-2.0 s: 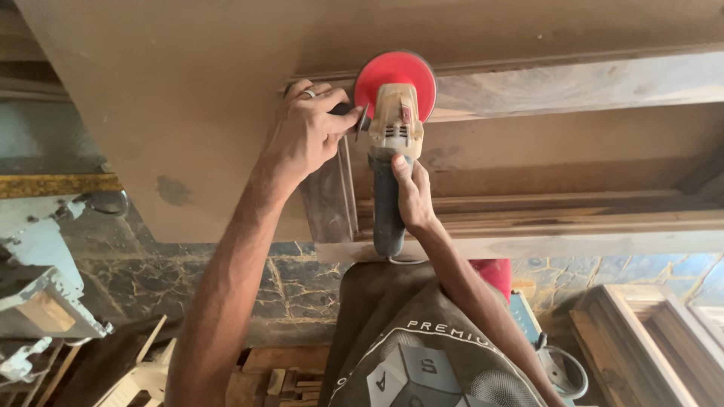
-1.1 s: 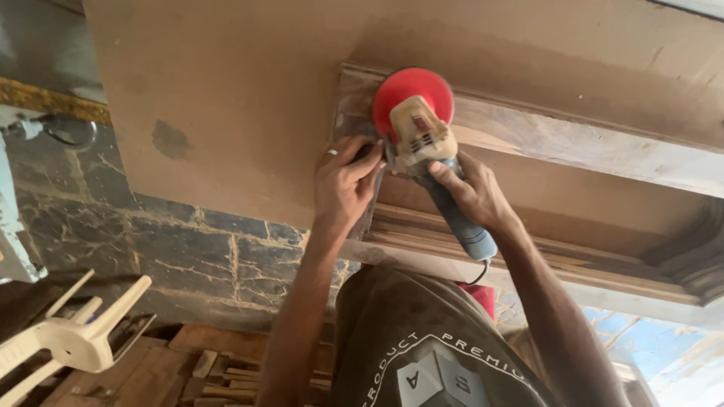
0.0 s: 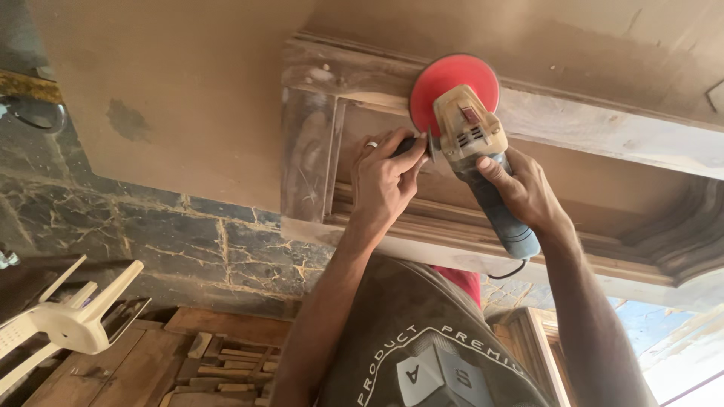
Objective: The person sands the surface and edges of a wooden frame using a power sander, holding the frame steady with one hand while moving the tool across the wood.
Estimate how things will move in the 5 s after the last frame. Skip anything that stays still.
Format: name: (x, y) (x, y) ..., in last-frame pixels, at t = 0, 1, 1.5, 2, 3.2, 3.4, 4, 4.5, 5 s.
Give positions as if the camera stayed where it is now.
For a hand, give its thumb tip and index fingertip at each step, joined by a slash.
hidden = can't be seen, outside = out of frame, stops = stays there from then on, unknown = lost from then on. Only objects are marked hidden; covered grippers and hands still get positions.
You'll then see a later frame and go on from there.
power sander with red disc: (473, 140) (620, 186) (376, 121) (528, 151) outside outside (607, 172) outside outside
left hand: (424, 158)/(427, 139) (571, 180)/(601, 160) (329, 116)/(336, 101) (479, 162)/(493, 148) outside outside (581, 183)/(591, 171) (703, 215)/(717, 202) outside
right hand: (481, 160)/(480, 161) (638, 205)/(580, 194) (381, 137)/(375, 134) (534, 170)/(505, 169) outside outside (617, 185)/(577, 179) outside/(718, 202) outside

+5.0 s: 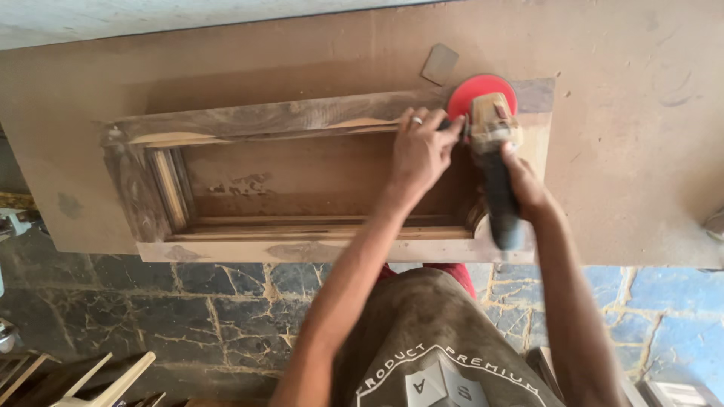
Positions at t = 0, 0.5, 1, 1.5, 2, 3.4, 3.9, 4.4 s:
power sander with red disc: (493, 133) (365, 108) (268, 136) (364, 126) (465, 116) (556, 161) (549, 205) (554, 177)
left hand: (448, 142)/(462, 119) (323, 94)/(338, 83) (233, 145)/(233, 130) (329, 145)/(326, 131) (430, 149)/(424, 122) (521, 150)/(531, 133) (510, 196)/(524, 182) (515, 173)/(529, 153)
right hand: (509, 142)/(481, 162) (369, 118)/(351, 138) (271, 140)/(289, 155) (373, 126)/(386, 137) (486, 115)/(481, 130) (569, 172)/(532, 182) (561, 216)/(527, 230) (570, 188)/(533, 203)

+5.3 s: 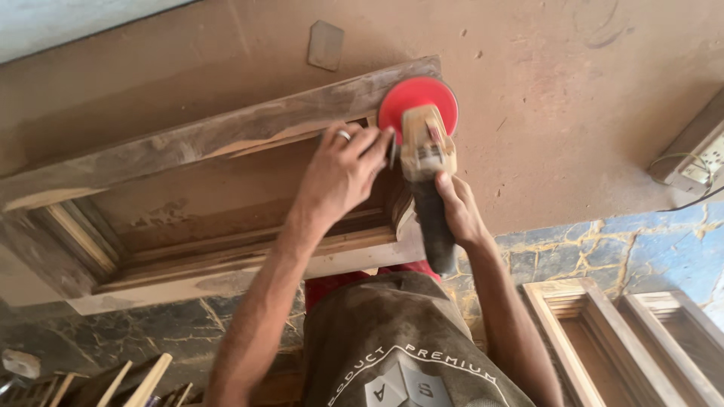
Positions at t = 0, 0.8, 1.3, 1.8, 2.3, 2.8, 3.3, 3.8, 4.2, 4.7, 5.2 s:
power sander with red disc: (428, 158) (388, 125) (342, 131) (320, 132) (416, 112) (492, 126) (372, 129) (289, 157) (359, 152) (434, 155) (434, 157)
left hand: (379, 163)/(388, 132) (334, 111)/(353, 87) (286, 124)/(299, 95) (283, 160)/(276, 143) (373, 145)/(367, 125) (444, 167)/(443, 129) (335, 159)/(317, 139) (262, 185)/(249, 172) (322, 184)/(305, 168) (392, 184)/(383, 162) (381, 176)/(385, 150)
right hand: (442, 172)/(420, 188) (406, 142)/(373, 160) (356, 145)/(338, 168) (331, 143)/(343, 148) (432, 115)/(439, 137) (512, 128)/(496, 145) (392, 135)/(402, 142) (292, 179)/(318, 168) (376, 172)/(398, 167) (451, 174)/(457, 177) (451, 169)/(435, 181)

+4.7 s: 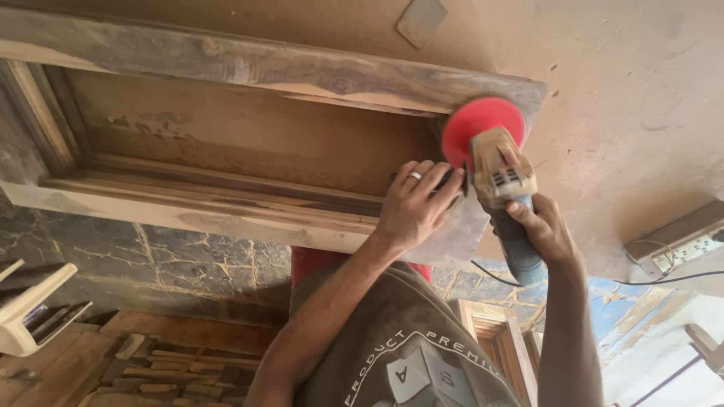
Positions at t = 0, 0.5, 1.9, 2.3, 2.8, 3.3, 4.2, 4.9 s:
power sander with red disc: (503, 182) (504, 184) (497, 153) (393, 124) (506, 149) (513, 207) (452, 129) (516, 196)
left hand: (455, 196)/(460, 172) (453, 185)/(475, 163) (456, 132)/(483, 115) (339, 121)/(354, 99) (455, 151)/(469, 128) (473, 202)/(488, 184) (399, 110)/(416, 91) (477, 178)/(500, 166)
right hand: (514, 206)/(501, 205) (509, 200)/(479, 202) (510, 174)/(464, 178) (405, 143)/(390, 153) (523, 164)/(483, 179) (523, 223)/(483, 231) (468, 147)/(429, 159) (524, 213)/(481, 215)

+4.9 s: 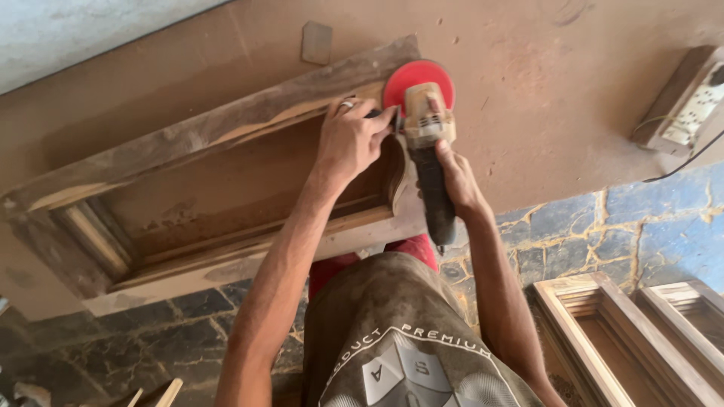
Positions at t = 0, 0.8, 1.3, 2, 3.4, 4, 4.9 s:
power sander with red disc: (429, 129) (445, 198) (434, 242) (400, 130) (426, 240) (429, 234) (446, 238)
left hand: (383, 130)/(393, 110) (400, 200)/(413, 180) (391, 242)/(408, 224) (360, 137)/(360, 116) (386, 249)/(393, 229) (392, 225)/(403, 215) (408, 237)/(418, 220)
right hand: (444, 139)/(422, 163) (457, 209)/(437, 222) (443, 253)/(425, 258) (415, 137)/(401, 161) (439, 250)/(424, 258) (438, 245)/(420, 238) (455, 251)/(438, 255)

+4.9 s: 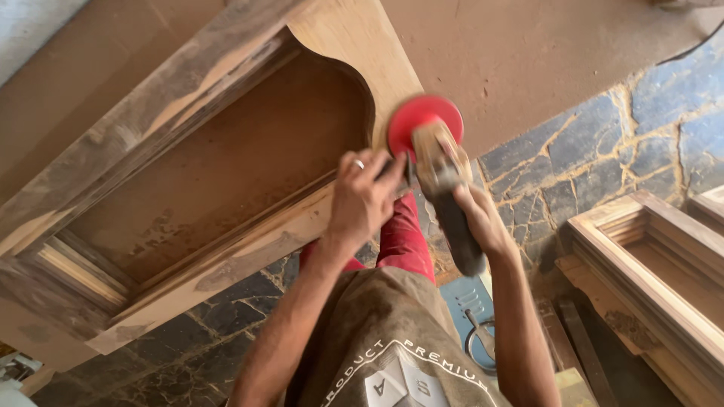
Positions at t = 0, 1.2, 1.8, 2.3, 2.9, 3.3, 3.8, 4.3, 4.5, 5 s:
power sander with red disc: (443, 174) (456, 209) (458, 205) (422, 195) (427, 224) (398, 227) (451, 131) (457, 159) (455, 173) (459, 185)
left hand: (396, 183)/(402, 158) (409, 229)/(411, 203) (411, 230)/(411, 204) (386, 227)/(376, 201) (382, 259)/(374, 238) (377, 259)/(366, 252) (411, 169)/(400, 142) (416, 189)/(410, 164) (413, 209)/(407, 179) (412, 214)/(412, 185)
right hand: (459, 188)/(441, 200) (481, 221)/(470, 227) (478, 223)/(471, 222) (442, 210)/(444, 202) (447, 239)/(451, 224) (418, 233)/(413, 196) (478, 134)/(466, 150) (485, 167)/(465, 182) (481, 183)/(466, 193) (484, 191)/(467, 200)

